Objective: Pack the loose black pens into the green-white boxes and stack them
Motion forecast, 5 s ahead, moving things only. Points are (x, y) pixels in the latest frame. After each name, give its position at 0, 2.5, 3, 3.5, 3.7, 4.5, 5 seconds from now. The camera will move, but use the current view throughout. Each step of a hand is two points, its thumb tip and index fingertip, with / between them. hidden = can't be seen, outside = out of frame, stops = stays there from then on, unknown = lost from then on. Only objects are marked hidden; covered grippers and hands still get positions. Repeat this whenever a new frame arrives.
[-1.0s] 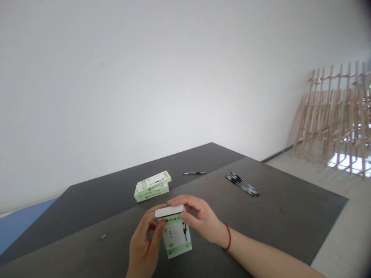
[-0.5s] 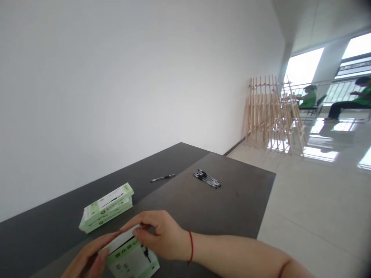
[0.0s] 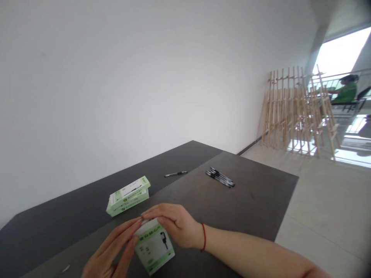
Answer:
green-white pen box: (154, 246) hidden hidden (141, 272) (144, 268) outside outside
bunch of black pens: (220, 177) hidden (203, 180) (181, 202) (173, 210) (170, 202) (91, 238)
right hand: (158, 219)/(142, 219) (197, 170)/(199, 165) (204, 184)/(206, 179) (187, 207)/(185, 204) (181, 211)/(179, 212) (175, 203)/(174, 205) (123, 215)/(119, 208)

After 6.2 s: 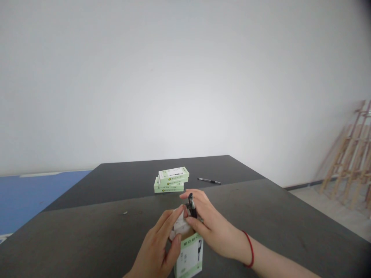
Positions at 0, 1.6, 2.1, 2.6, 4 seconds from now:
green-white pen box: (189, 252) hidden hidden (196, 246) (191, 221)
bunch of black pens: hidden (207, 205) (223, 216) (211, 237) hidden
black pen: hidden (206, 204) (206, 204) (206, 204) (220, 187)
right hand: (189, 219)/(184, 212) (213, 217)/(212, 213) (213, 233)/(214, 225) (203, 245)/(209, 240) (217, 189)/(216, 189)

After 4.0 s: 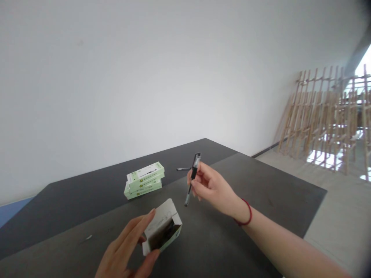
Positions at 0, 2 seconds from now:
right hand: (189, 182)/(189, 183) (181, 177)/(182, 173)

